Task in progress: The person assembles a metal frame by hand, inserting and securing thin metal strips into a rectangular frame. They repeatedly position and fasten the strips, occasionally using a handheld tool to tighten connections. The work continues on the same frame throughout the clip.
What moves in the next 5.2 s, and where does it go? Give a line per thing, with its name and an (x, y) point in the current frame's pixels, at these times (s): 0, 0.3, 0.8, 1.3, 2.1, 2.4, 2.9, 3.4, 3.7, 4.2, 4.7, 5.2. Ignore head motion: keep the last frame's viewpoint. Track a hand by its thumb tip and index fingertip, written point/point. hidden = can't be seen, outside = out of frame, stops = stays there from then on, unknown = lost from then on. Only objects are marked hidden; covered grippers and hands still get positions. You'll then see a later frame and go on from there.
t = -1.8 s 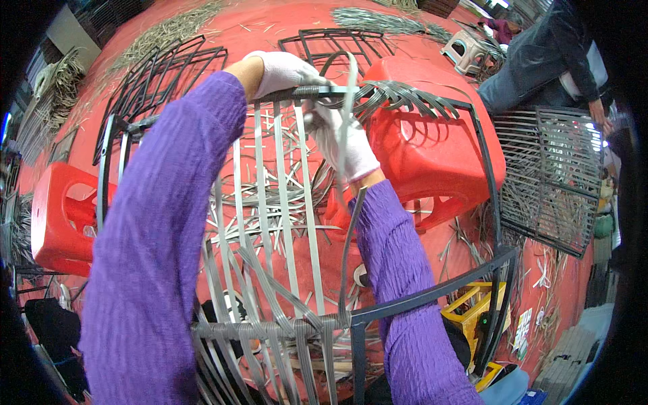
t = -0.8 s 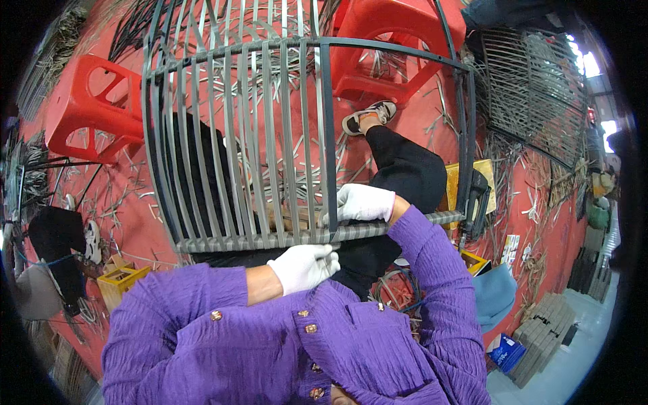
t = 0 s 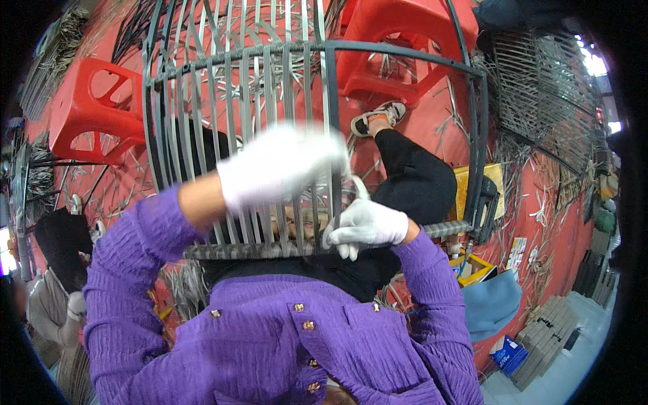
thin gray weaving strip: (356, 187) (369, 152) (335, 34) (337, 65) (329, 120) (329, 122) (330, 125) (330, 131) (351, 90) (371, 61) (350, 56) (333, 66)
left hand: (331, 140)/(337, 149) (294, 51)/(291, 53) (334, 66)/(329, 47) (334, 63)/(328, 55) (323, 74)/(330, 55) (324, 74)/(332, 53) (326, 75)/(331, 54) (320, 68)/(332, 54) (322, 66)/(332, 53) (322, 66)/(327, 54) (339, 65)/(338, 52) (330, 65)/(331, 55)
right hand: (330, 239)/(331, 248) (353, 99)/(349, 105) (326, 55)/(336, 57) (340, 69)/(337, 52) (332, 134)/(318, 126) (329, 138)/(318, 131) (326, 134)/(321, 136) (320, 136)/(318, 141) (369, 111)/(367, 125) (356, 13)/(341, 25) (411, 42)/(369, 47) (343, 75)/(335, 72)

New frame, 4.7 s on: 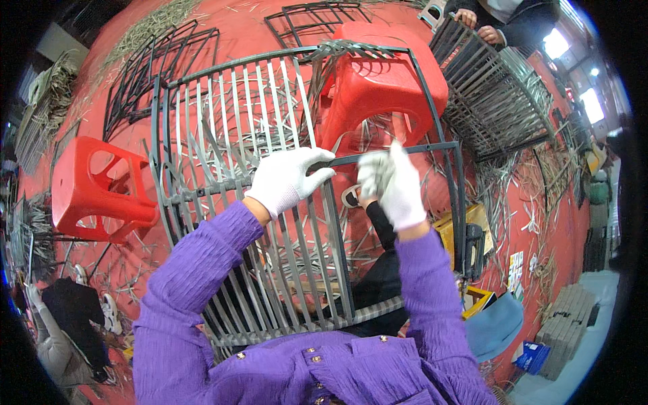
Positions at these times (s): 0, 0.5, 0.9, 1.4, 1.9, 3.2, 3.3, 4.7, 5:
black pneumatic staple gun: (473, 248) (473, 248) (473, 248) (473, 248) (473, 248) (418, 172) (410, 170) (474, 228) (470, 239)
thin gray weaving strip: (339, 162) (324, 164) (327, 159) (339, 170) (338, 168) (341, 140) (338, 141) (318, 135) (315, 137)
left hand: (331, 174)/(328, 158) (323, 172)/(322, 158) (321, 168)/(321, 159) (335, 168)/(332, 158) (338, 176)/(338, 155) (337, 151)/(323, 158) (337, 150)/(323, 158) (309, 146)/(306, 141) (292, 53)/(291, 51)
right hand: (390, 137)/(354, 150) (332, 170)/(325, 166) (339, 160)/(335, 160) (342, 177)/(338, 179) (336, 161)/(329, 163) (429, 209)/(432, 216) (419, 206)/(421, 211) (470, 238)/(481, 229) (481, 219)/(491, 208)

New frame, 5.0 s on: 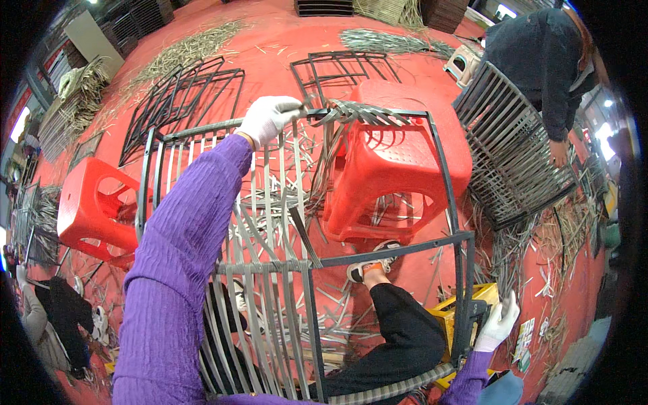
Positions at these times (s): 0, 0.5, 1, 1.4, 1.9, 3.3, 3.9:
dark metal frame with gray slats: (296, 258) (300, 261) (300, 260) (301, 259) (303, 261) (293, 259) (304, 286)
thin gray weaving strip: (307, 111) (308, 124) (314, 128) (312, 144) (318, 179) (332, 334) (330, 376)
left hand: (300, 116)/(300, 112) (309, 114)/(301, 122) (306, 109)/(308, 110) (310, 103)/(308, 105) (305, 116)/(307, 114) (290, 342)/(316, 338) (331, 398)/(338, 397)
right hand: (491, 307)/(504, 294) (301, 134)/(301, 126) (321, 132)/(309, 132) (317, 155)/(308, 173) (338, 202)/(331, 196) (336, 346)/(338, 350) (328, 388)/(335, 383)

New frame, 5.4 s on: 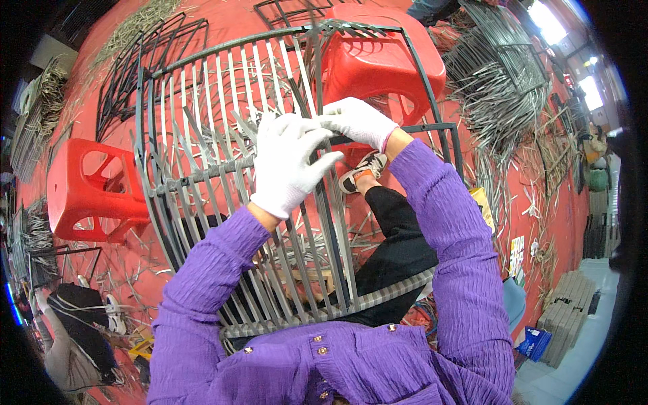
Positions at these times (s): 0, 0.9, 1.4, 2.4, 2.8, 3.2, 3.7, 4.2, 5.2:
black pneumatic staple gun: (472, 224) (472, 224) (472, 224) (462, 223) (510, 223) (408, 139) (399, 138) (473, 215) (472, 226)
dark metal frame with gray slats: (299, 162) (299, 163) (302, 162) (315, 158) (307, 162) (304, 161) (302, 165) (302, 159) (291, 170)
thin gray weaving strip: (320, 111) (344, 141) (339, 132) (354, 121) (362, 118) (353, 98) (356, 101) (322, 121) (316, 115)
left hand: (331, 155)/(324, 138) (332, 145)/(331, 132) (334, 144)/(331, 136) (330, 134)/(324, 134) (339, 133)/(331, 133) (338, 129)/(327, 137) (338, 129)/(329, 137) (317, 143)/(309, 149) (295, 27)/(291, 35)
right hand: (317, 127)/(322, 132) (347, 126)/(336, 141) (336, 109)/(332, 126) (452, 242)/(464, 236) (511, 234)/(508, 242) (415, 186)/(415, 183) (407, 184)/(413, 190) (471, 228)/(481, 219) (298, 75)/(297, 64)

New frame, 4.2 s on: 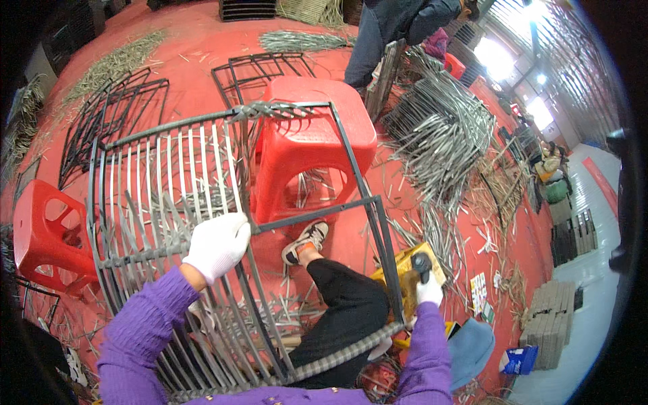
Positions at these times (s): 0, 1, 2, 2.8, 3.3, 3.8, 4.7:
black pneumatic staple gun: (421, 269) (417, 282) stops
dark metal frame with gray slats: (233, 241) (233, 251) (230, 257) (233, 257) (231, 257) (236, 265) (242, 262)
thin gray weaving strip: hidden (239, 132) (234, 120) (251, 178) (238, 121) (258, 117) (291, 354)
left hand: (246, 226)/(240, 231) (234, 105)/(231, 112) (228, 116)/(235, 106) (231, 110)/(232, 109) (235, 120)/(244, 108) (236, 110)/(231, 116) (296, 381)/(307, 378)
right hand: (420, 282)/(430, 271) (236, 153)/(236, 142) (236, 133)/(230, 138) (271, 301)/(272, 297) (241, 129)/(231, 136) (236, 129)/(236, 119) (291, 358)/(300, 358)

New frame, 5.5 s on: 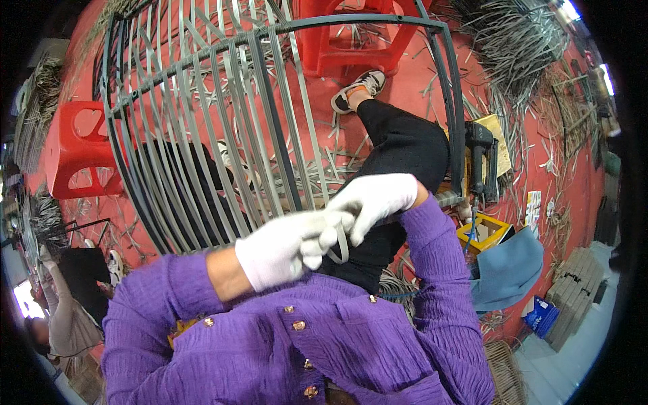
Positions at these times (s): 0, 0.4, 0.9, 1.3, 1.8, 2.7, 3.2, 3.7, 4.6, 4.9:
black pneumatic staple gun: (481, 154) (481, 154) (481, 154) (481, 154) (481, 154) (481, 154) (481, 154) (481, 154) (510, 151) (451, 22)
dark metal frame with gray slats: (268, 71) (266, 62) (268, 61) (264, 60) (268, 63) (261, 59) (262, 58) (263, 61) (278, 58) (264, 60)
thin gray weaving strip: (341, 243) (363, 238) (364, 209) outside outside (293, 13) (308, 31) (321, 39) (320, 16) (313, 8)
left hand: (333, 215)/(345, 225) (264, 30)/(270, 24) (298, 44)/(286, 39) (289, 41)/(281, 31) (303, 39)/(297, 29) (294, 27)/(295, 27) (299, 24)/(303, 29) (309, 38)/(305, 30) (310, 20)/(295, 34) (314, 19)/(297, 33)
right hand: (351, 244)/(330, 231) (332, 216)/(332, 223) (333, 181)/(331, 195) (289, 20)/(297, 25) (295, 30)/(306, 39) (297, 5)/(300, 23) (310, 29)/(313, 39) (315, 47)/(315, 52) (498, 165)/(499, 161) (463, 68)/(469, 75)

